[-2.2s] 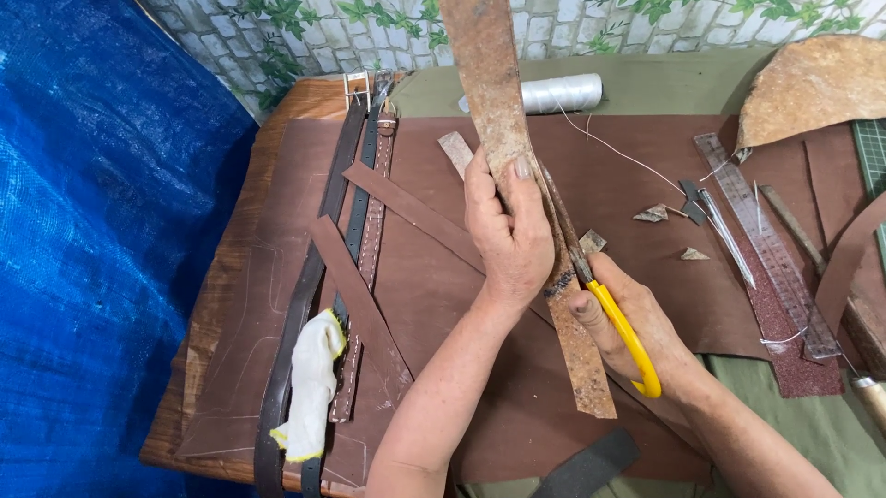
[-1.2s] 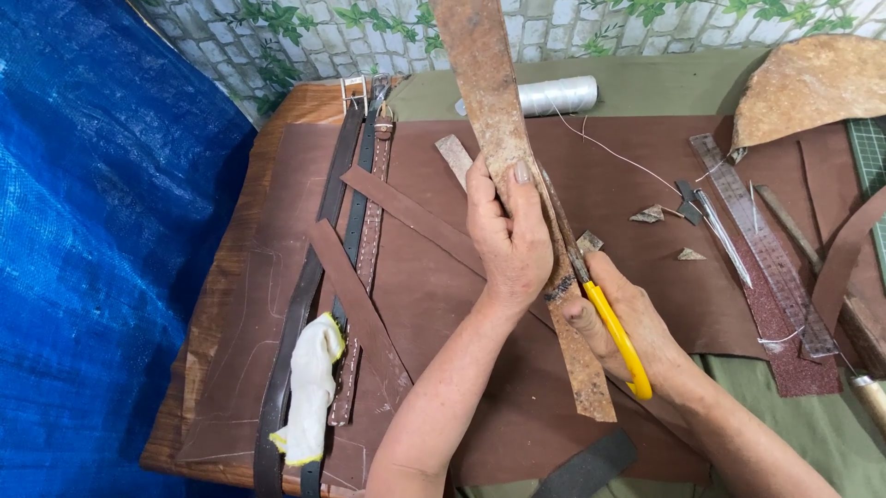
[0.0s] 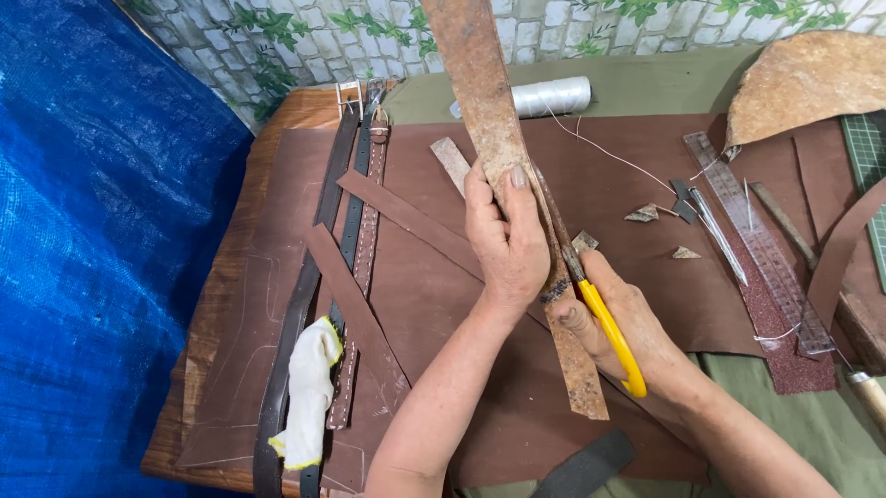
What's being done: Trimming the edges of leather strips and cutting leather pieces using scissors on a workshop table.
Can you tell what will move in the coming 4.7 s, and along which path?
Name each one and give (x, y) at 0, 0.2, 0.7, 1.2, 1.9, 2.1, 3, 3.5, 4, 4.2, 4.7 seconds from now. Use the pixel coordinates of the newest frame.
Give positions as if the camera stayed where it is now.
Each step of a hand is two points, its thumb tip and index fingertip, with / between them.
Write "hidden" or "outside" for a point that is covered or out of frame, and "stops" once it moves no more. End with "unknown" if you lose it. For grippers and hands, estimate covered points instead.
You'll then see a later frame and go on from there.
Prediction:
long mottled tan leather strip: (519, 183) (517, 182) (549, 205) (554, 201) (530, 218) (536, 201) (552, 216) (560, 229) (562, 225) (564, 227) (571, 229)
scissors with yellow and red handles: (576, 270) (578, 269) (594, 256) (600, 255) (590, 261) (588, 265) (591, 269) (589, 267) (598, 260) stops
left hand: (515, 176)/(505, 153) (516, 177)/(507, 154) (549, 192)/(542, 165) (557, 197)/(549, 166) (506, 166)/(513, 175) (524, 174)/(526, 183) (538, 185)/(534, 199) (536, 186)/(532, 203) (549, 187)/(548, 203) (553, 189)/(549, 204) (558, 189)/(554, 206)
right hand: (554, 305)/(568, 275) (558, 292)/(567, 281) (583, 300)/(574, 263) (578, 304)/(575, 248) (582, 313)/(568, 255) (574, 320)/(566, 258) (575, 303)/(573, 277) (574, 292)/(578, 282) (579, 301)/(580, 272) (580, 293)/(581, 277) (582, 312)/(588, 267)

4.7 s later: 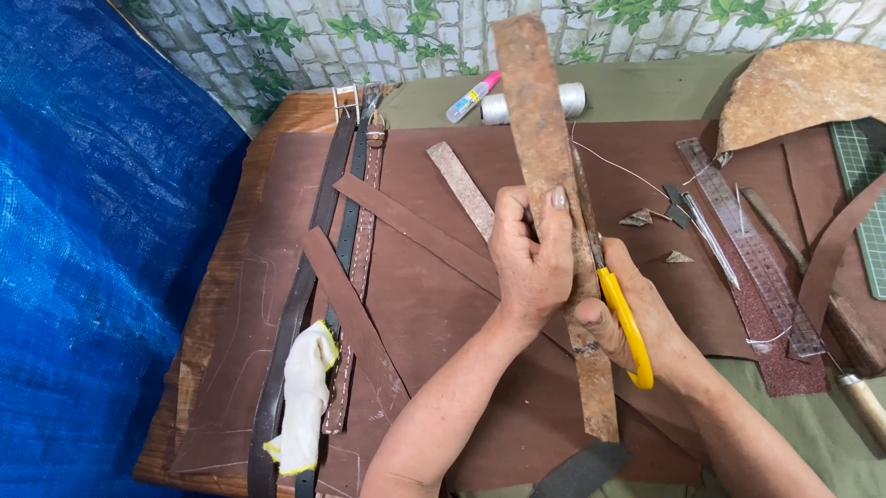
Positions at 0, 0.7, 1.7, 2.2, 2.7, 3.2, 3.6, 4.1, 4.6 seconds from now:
long mottled tan leather strip: (569, 232) (584, 238) (550, 246) (548, 249) (546, 249) (547, 250) (547, 250) (546, 252) (549, 257)
scissors with yellow and red handles: (598, 257) (610, 255) (582, 280) (578, 281) (575, 278) (574, 278) (574, 278) (572, 277) (583, 265)
left hand: (556, 192)/(552, 209) (568, 199)/(565, 215) (526, 184)/(521, 207) (523, 190)/(513, 213) (523, 184)/(521, 202) (525, 186)/(523, 205) (525, 183)/(521, 203) (521, 175)/(524, 193) (524, 164)/(528, 176)
right hand: (579, 314)/(585, 270) (585, 279)/(592, 269) (570, 331)/(575, 292) (566, 341)/(587, 310) (548, 338)/(569, 296) (546, 315)/(568, 291) (547, 304)/(565, 288) (545, 314)/(560, 275) (550, 307)/(570, 267)

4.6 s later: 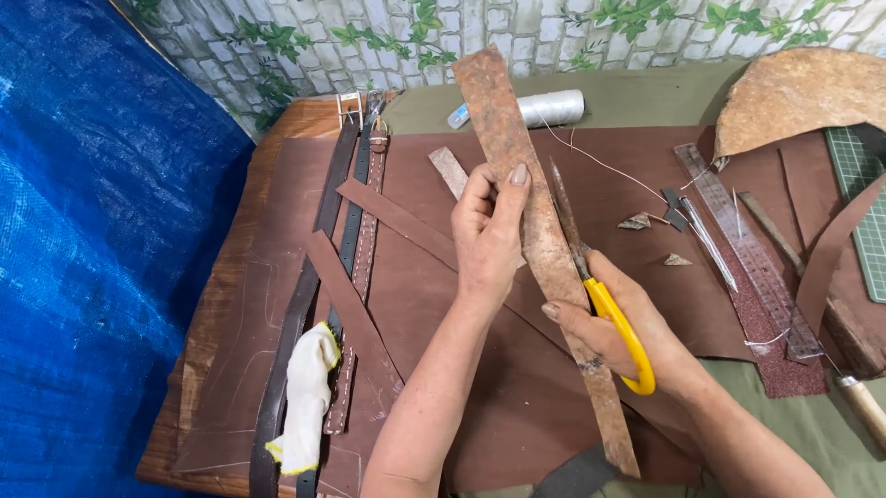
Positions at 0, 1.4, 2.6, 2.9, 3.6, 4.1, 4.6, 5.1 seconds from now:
long mottled tan leather strip: (548, 257) (631, 157) (732, 180) (676, 232) (518, 130) (519, 111) (422, 107) (403, 105)
scissors with yellow and red handles: (583, 267) (708, 223) (774, 201) (785, 217) (647, 263) (643, 263) (556, 292) (551, 296)
left hand: (524, 167)/(528, 178) (518, 195)/(555, 218) (633, 228)/(670, 278) (629, 240)/(643, 261) (539, 186)/(520, 167) (534, 204)/(506, 166) (473, 188)/(429, 152) (458, 184)/(417, 148)
right hand: (550, 308)/(570, 268) (652, 245)/(664, 220) (683, 234)/(736, 211) (709, 236)/(742, 209) (587, 307)/(607, 260) (589, 296)/(604, 256) (561, 350)/(533, 292) (553, 346)/(528, 301)

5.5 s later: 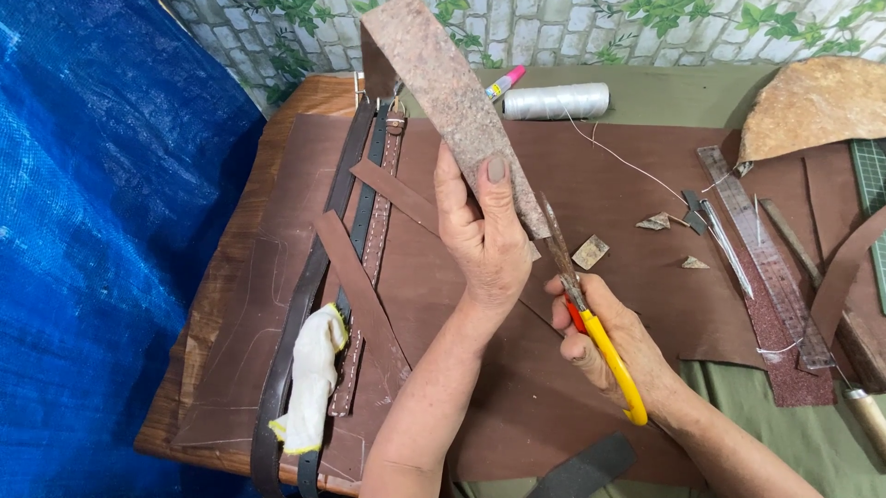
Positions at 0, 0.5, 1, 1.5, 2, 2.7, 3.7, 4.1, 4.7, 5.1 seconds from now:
long mottled tan leather strip: (446, 86) (449, 85) (451, 84) (446, 85) (448, 87) (449, 89) (456, 92) (456, 92) stops

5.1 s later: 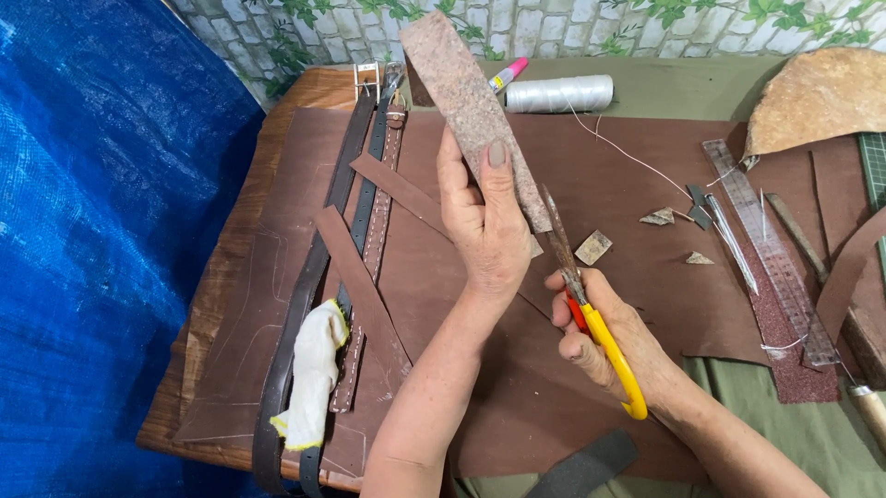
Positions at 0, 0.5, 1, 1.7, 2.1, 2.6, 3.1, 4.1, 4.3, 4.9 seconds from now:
long mottled tan leather strip: (461, 89) (460, 87) (460, 88) (463, 86) (454, 83) (458, 82) (459, 82) (459, 85) (459, 86) (484, 93)
left hand: (495, 154)/(457, 115) (492, 153)/(456, 113) (495, 153)/(457, 111) (505, 162)/(464, 124) (497, 155)/(456, 118) (501, 159)/(459, 120) (499, 159)/(461, 121) (497, 160)/(462, 118) (497, 161)/(460, 120) (517, 166)/(484, 124)
right hand: (570, 342)/(549, 288) (573, 342)/(547, 289) (571, 337)/(547, 288) (557, 322)/(551, 286) (560, 335)/(550, 284) (559, 324)/(552, 284) (565, 321)/(552, 289) (559, 317)/(552, 306) (558, 322)/(555, 312) (568, 313)/(559, 295)

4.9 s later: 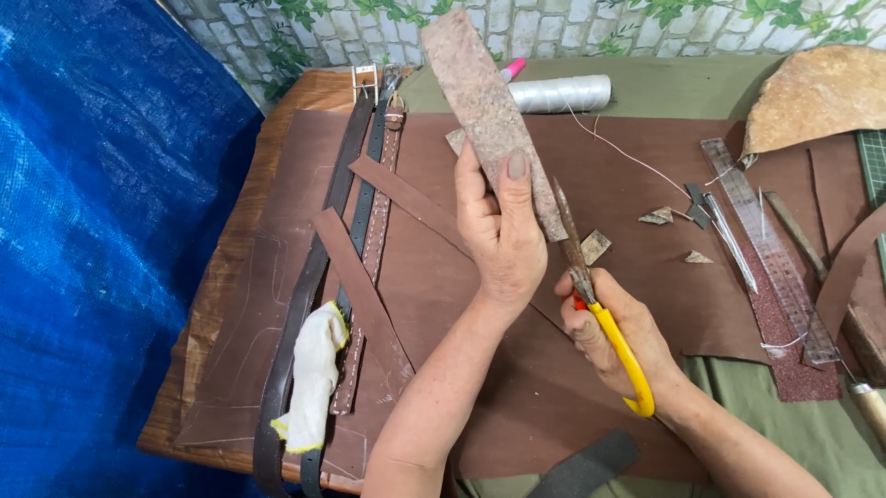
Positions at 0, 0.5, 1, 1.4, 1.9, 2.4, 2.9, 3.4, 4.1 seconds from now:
long mottled tan leather strip: (480, 94) (479, 93) (496, 97) (497, 101) (513, 106) (502, 108) (502, 106) (501, 108) (514, 113)
left hand: (515, 166)/(481, 125) (513, 165)/(482, 124) (535, 168)/(501, 127) (534, 168)/(501, 128) (545, 169)/(515, 128) (536, 171)/(501, 135) (538, 174)/(498, 138) (535, 176)/(502, 141) (543, 176)/(514, 139)
right hand: (567, 313)/(558, 294) (562, 312)/(565, 295) (569, 320)/(566, 287) (568, 303)/(569, 290) (570, 325)/(571, 285) (563, 329)/(567, 288) (559, 316)/(569, 290) (563, 309)/(568, 295) (574, 302)/(577, 288)

